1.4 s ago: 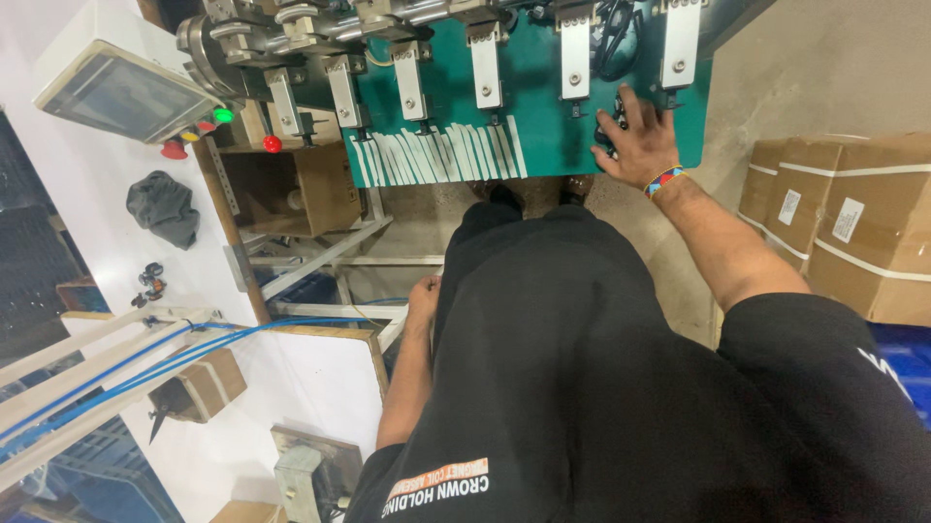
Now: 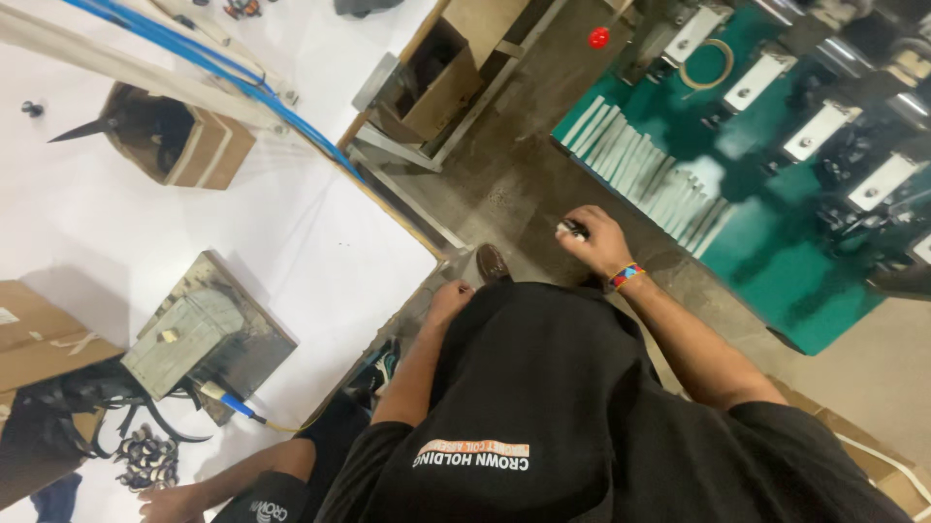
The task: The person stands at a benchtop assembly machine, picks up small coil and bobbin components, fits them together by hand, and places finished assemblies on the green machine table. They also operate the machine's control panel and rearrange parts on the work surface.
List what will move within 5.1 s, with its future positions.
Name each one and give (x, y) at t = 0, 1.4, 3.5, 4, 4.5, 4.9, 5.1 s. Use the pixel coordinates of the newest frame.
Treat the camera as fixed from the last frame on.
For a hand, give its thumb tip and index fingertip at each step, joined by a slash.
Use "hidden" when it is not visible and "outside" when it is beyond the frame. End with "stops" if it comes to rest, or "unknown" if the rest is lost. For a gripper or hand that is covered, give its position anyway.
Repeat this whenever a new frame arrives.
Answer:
bunch of taped coil bobbins: (575, 228) (286, 224) stops
rotating steel shaft with bobbin holders: (844, 58) (844, 58) (844, 58) (816, 98) (796, 127) (787, 116) (787, 116)
short lever with red knob: (598, 38) (598, 38) (634, 21) (619, 38) (613, 28) (608, 35) (608, 35)
left hand: (485, 280)/(477, 277) (556, 237)/(540, 237) outside/(661, 9) outside outside (585, 223)/(572, 232) (573, 225)/(558, 239)
right hand: (560, 235)/(565, 221) (664, 356)/(664, 360) unknown

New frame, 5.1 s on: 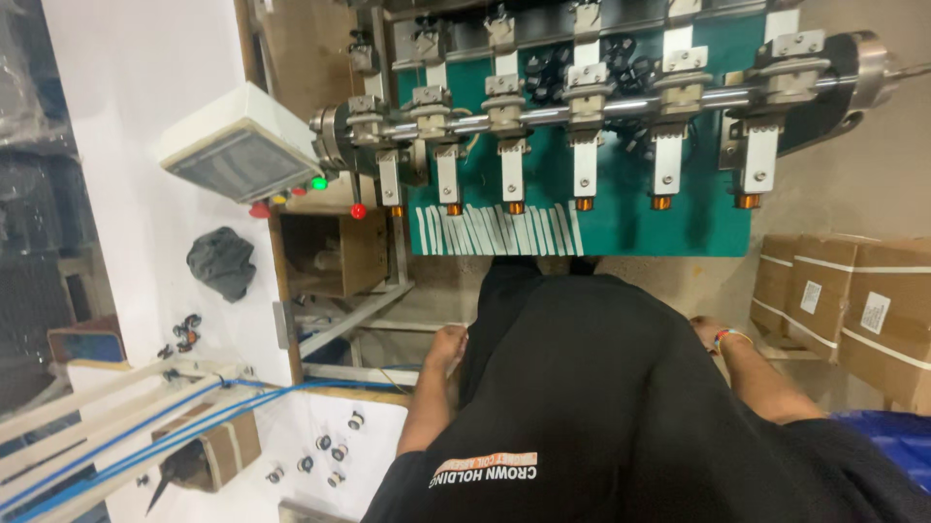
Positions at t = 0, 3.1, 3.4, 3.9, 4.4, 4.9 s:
dark grey cloth: (221, 263) (211, 280) (351, 271) (286, 293) (235, 281) (235, 281)
left hand: (474, 311)/(476, 327) (208, 254)/(179, 254) (295, 287)/(283, 275) (259, 296)/(238, 297) (417, 293)/(408, 285) (508, 261)/(498, 253)
right hand: (672, 325)/(680, 326) (382, 320)/(373, 303) (344, 285)/(342, 271) (364, 320)/(346, 306) (617, 261)/(632, 243) (655, 136)/(682, 121)

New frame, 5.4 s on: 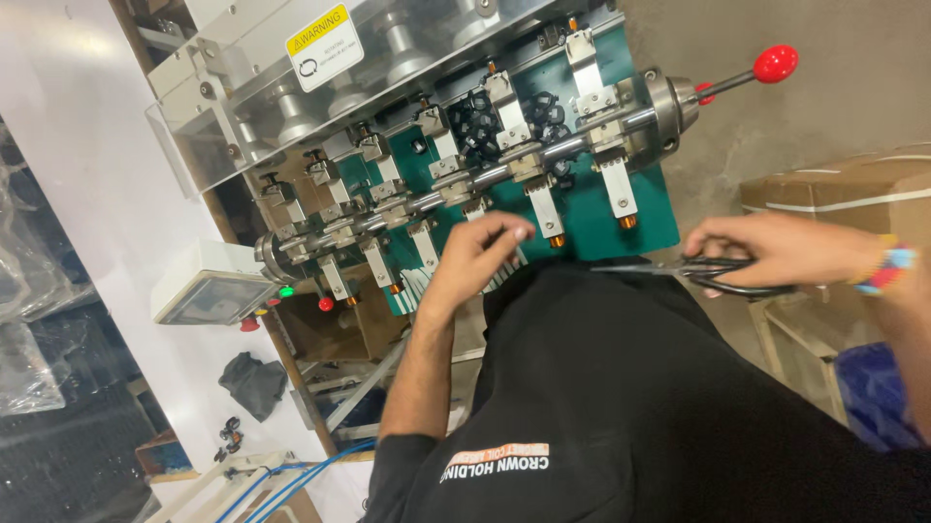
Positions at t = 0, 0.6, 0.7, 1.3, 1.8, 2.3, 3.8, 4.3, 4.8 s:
black-handled scissors: (695, 272) (650, 90) (645, 104) (712, 152) (541, 139) (590, 207) (380, 200) (400, 254) (325, 219)
left hand: (520, 232)/(528, 232) (581, 71)/(567, 83) (569, 63)/(559, 69) (617, 63)/(604, 59) (497, 109)/(488, 114) (530, 98)/(524, 96) (373, 177)/(368, 184) (385, 173)/(379, 169) (308, 193)/(308, 200)
right hand: (704, 280)/(687, 253) (675, 99)/(656, 52) (675, 108)/(649, 69) (754, 165)/(712, 121) (579, 154)/(559, 107) (631, 224)/(597, 185) (442, 215)/(423, 166) (463, 263)/(438, 225) (392, 234)/(379, 187)

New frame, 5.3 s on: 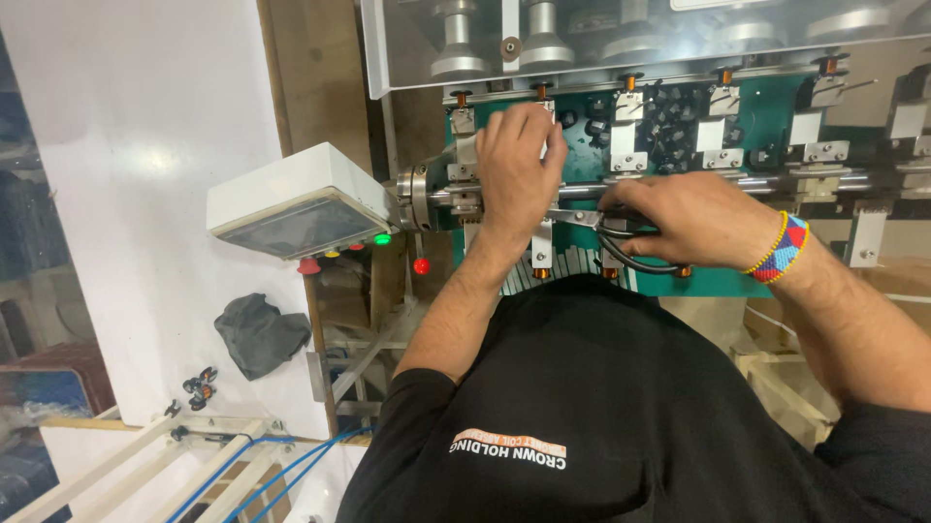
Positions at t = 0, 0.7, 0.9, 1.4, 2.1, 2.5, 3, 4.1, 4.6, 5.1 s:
black-handled scissors: (604, 224) (545, 177) (511, 202) (657, 338) (754, 199) (766, 206) (783, 216) stops
copper coil on black bobbin: (849, 272) (849, 272) (849, 272) (849, 272) (849, 272) (788, 278) (720, 284) (672, 330) (587, 291) (596, 301)
left hand: (555, 133)/(550, 130) (472, 133)/(464, 136) (465, 112)/(457, 114) (532, 132)/(526, 132) (625, 199)/(624, 187) (851, 282)/(916, 272) (771, 286)/(750, 287) (677, 362)/(691, 338) (585, 309)/(587, 283) (596, 322)/(599, 293)
right hand: (624, 250)/(603, 203) (579, 221)/(572, 157) (552, 235)/(532, 179) (670, 349)/(652, 318) (747, 188)/(776, 169) (711, 310)/(706, 292) (788, 336)/(787, 320) (678, 315)/(682, 348) (614, 351)/(603, 353) (604, 354)/(604, 352)

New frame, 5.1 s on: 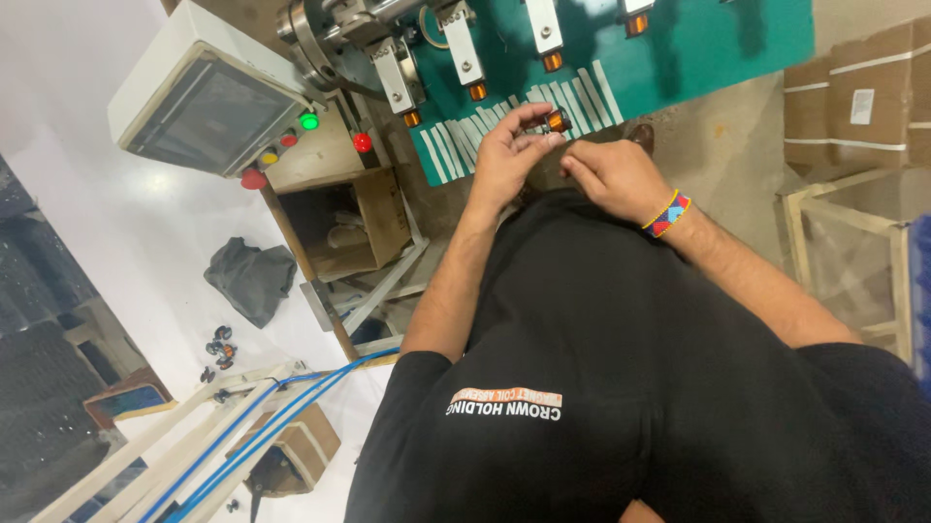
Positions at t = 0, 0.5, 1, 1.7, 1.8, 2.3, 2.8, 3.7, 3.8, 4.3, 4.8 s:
copper coil on black bobbin: (556, 122) (574, 113) (572, 171) (561, 133) (571, 128) (577, 115) (608, 121) (662, 107) (668, 110) (744, 20) (740, 20)
copper coil on black bobbin: outside outside outside outside outside outside outside outside outside outside (706, 34)
white tape strip: (607, 92) (607, 92) (613, 93) (574, 148) (581, 145) (595, 137) (615, 127) (675, 107) (682, 108) hidden hidden
left hand: (555, 138)/(552, 106) (584, 123)/(569, 100) (582, 181)/(565, 159) (568, 151)/(539, 106) (578, 147)/(555, 93) (584, 135)/(581, 100) (593, 124)/(617, 110) (657, 102)/(639, 84) (668, 99)/(649, 88) outside (735, 19)/(723, 37)
right hand: (567, 164)/(571, 167) (617, 112)/(616, 100) (592, 61)/(581, 42) (591, 156)/(587, 131) (590, 140)/(586, 112) (606, 163)/(609, 162) (635, 106)/(642, 91) (696, 119)/(689, 86) (691, 118)/(688, 90) (750, 35)/(739, 1) outside/(693, 8)

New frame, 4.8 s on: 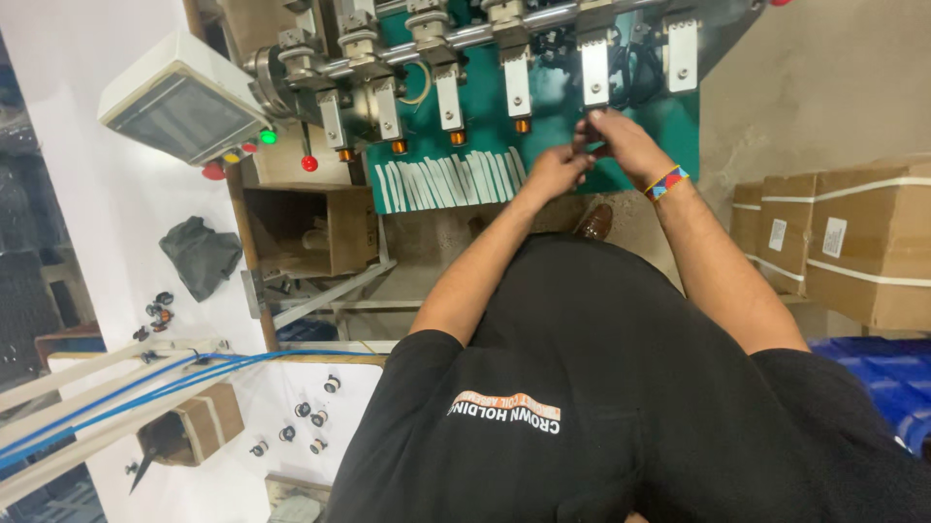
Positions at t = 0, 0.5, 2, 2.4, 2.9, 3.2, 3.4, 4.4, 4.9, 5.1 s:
copper coil on black bobbin: (585, 147) (519, 198) (457, 230) (461, 204) (484, 183) (488, 181) (506, 195) (498, 207) (603, 158) (615, 149)
white tape strip: (519, 164) (519, 164) (519, 164) (501, 199) (501, 205) (501, 195) (504, 203) (500, 209) hidden hidden
left hand: (603, 141)/(600, 152) (509, 212)/(516, 185) (462, 240)/(453, 221) (464, 218)/(455, 196) (483, 200)/(485, 171) (482, 188)/(494, 170) (487, 194)/(508, 187) (495, 201)/(490, 182) (504, 181)/(517, 146) (501, 111)/(518, 80)
right hand: (594, 111)/(580, 125) (537, 173)/(542, 211) (510, 155)/(511, 139) (496, 202)/(497, 196) (501, 201)/(506, 179) (514, 210)/(517, 205) (517, 193)/(518, 186) (498, 219)/(494, 197) (590, 164)/(595, 142) (562, 199)/(566, 185)

